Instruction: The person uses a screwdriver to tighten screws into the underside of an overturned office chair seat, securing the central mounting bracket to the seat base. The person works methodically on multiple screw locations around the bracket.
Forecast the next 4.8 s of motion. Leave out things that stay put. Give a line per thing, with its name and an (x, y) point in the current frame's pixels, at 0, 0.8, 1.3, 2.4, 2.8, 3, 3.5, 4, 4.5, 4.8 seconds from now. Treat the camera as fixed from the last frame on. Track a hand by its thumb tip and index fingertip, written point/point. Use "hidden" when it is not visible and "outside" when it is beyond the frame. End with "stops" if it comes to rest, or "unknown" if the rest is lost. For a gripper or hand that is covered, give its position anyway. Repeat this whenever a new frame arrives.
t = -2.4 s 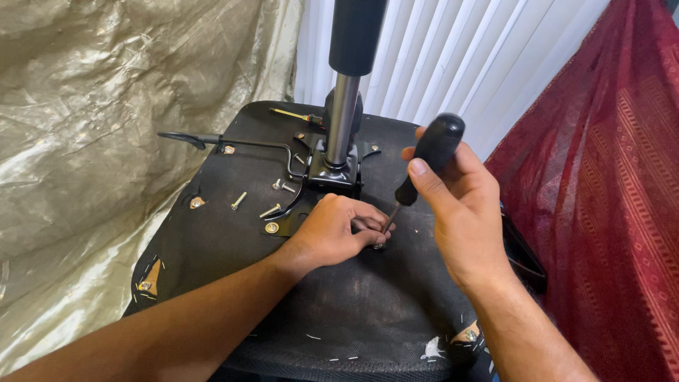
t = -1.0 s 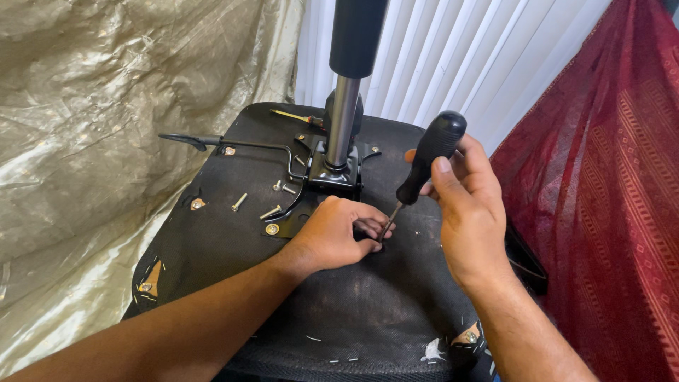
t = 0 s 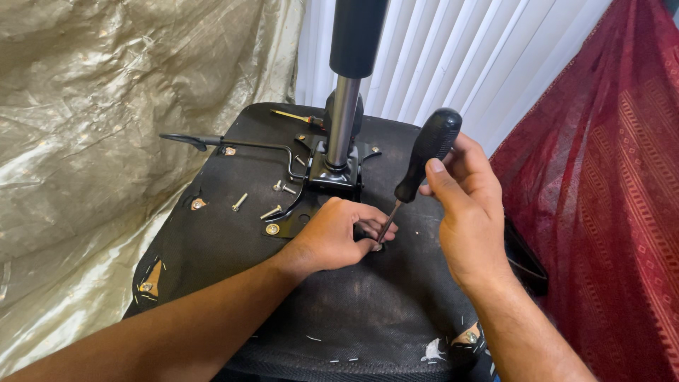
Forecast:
right hand: (433, 163)/(432, 131) (438, 166)/(438, 136) (431, 169)/(427, 144) (434, 163)/(424, 143) (414, 168)/(413, 152) (424, 166)/(419, 145) (412, 172)/(417, 147) (405, 174)/(430, 134) (413, 169)/(417, 145) (410, 169)/(426, 133)

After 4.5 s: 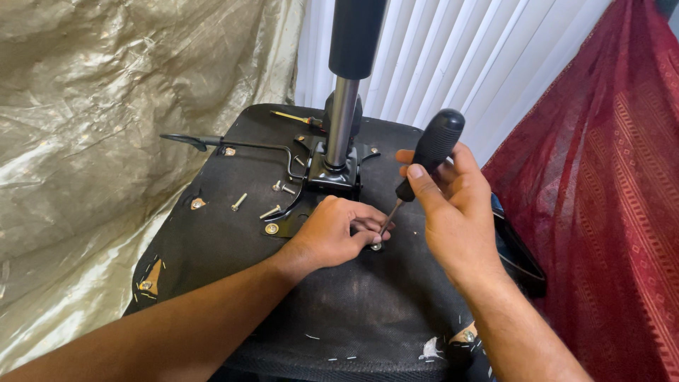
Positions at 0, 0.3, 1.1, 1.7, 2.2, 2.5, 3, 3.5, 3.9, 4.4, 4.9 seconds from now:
black-handled screwdriver: (420, 170) (425, 176) (425, 177) (425, 176) (420, 176) (423, 178) (416, 173) (420, 173) (414, 172) (426, 180) (423, 184)
right hand: (414, 170)/(417, 146) (411, 170)/(427, 134) (416, 168)/(423, 139) (431, 160)/(429, 133) (433, 166)/(422, 139) (427, 161)/(419, 139) (439, 156)/(423, 138) (412, 166)/(419, 138) (435, 161)/(424, 135) (421, 166)/(425, 139) (409, 174)/(408, 146)

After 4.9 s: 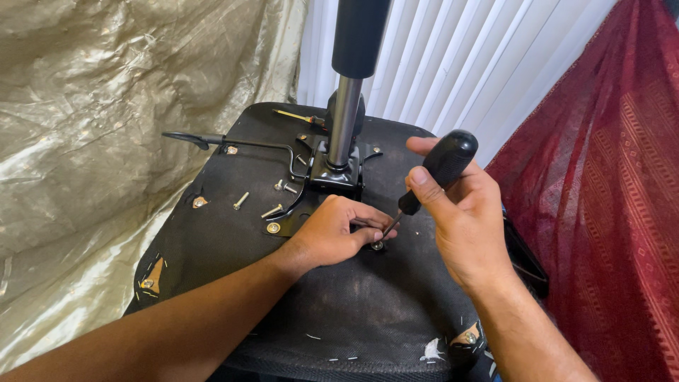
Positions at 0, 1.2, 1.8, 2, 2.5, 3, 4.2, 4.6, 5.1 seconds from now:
black-handled screwdriver: (426, 184) (411, 175) (425, 179) (420, 178) (416, 171) (419, 173) (414, 172) (412, 170) (410, 168)
right hand: (412, 173)/(411, 146) (411, 174)/(429, 132) (415, 169)/(426, 140) (414, 170)/(440, 139) (429, 166)/(425, 142) (416, 167)/(422, 141) (436, 164)/(429, 136) (420, 167)/(424, 136) (423, 168)/(421, 137)

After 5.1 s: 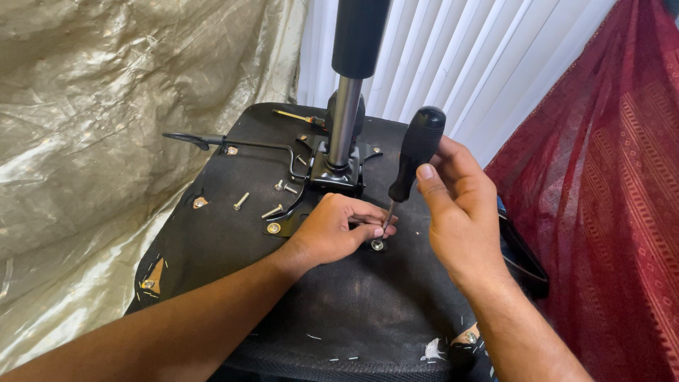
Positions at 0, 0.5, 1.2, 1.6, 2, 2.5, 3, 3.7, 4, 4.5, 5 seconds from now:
right hand: (422, 168)/(421, 137) (412, 171)/(415, 150) (430, 164)/(433, 131) (416, 169)/(427, 131) (417, 170)/(425, 130) (418, 169)/(426, 132) (409, 172)/(419, 140) (419, 172)/(414, 150) (413, 172)/(415, 150) (430, 168)/(424, 136) (399, 177)/(407, 157)

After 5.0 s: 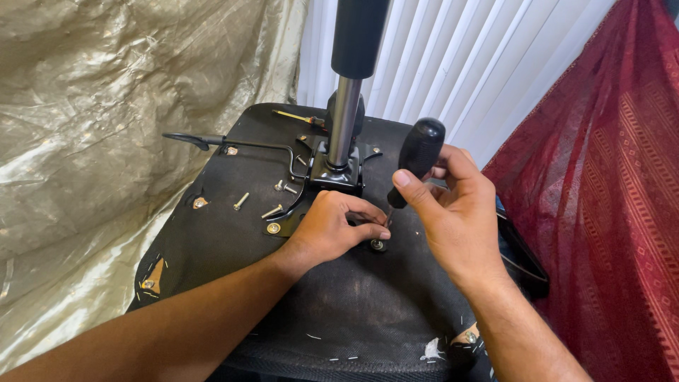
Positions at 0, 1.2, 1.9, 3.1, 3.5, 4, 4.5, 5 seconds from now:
right hand: (399, 177)/(406, 156) (403, 175)/(424, 136) (410, 175)/(412, 155) (413, 172)/(416, 153) (421, 168)/(413, 146) (403, 175)/(404, 156) (426, 165)/(416, 146) (403, 174)/(409, 145)

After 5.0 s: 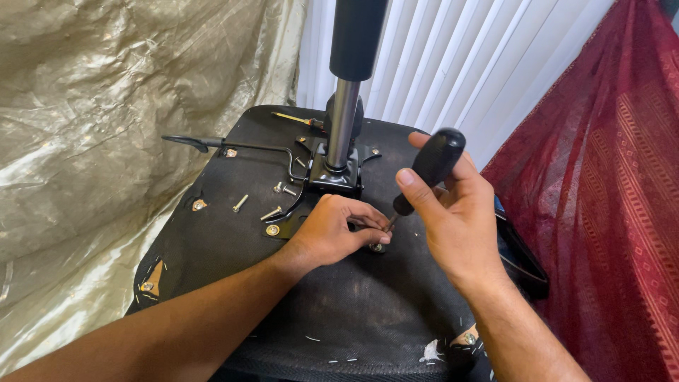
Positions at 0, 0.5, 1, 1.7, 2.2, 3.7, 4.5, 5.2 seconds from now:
black-handled screwdriver: (418, 184) (407, 174) (417, 184) (415, 174) (411, 177) (406, 174) (409, 171) (415, 178)
right hand: (404, 175)/(410, 146) (422, 170)/(411, 143) (406, 177)/(409, 147) (422, 166)/(413, 149) (405, 175)/(409, 155) (410, 173)/(407, 149) (425, 167)/(409, 152) (416, 170)/(417, 140)

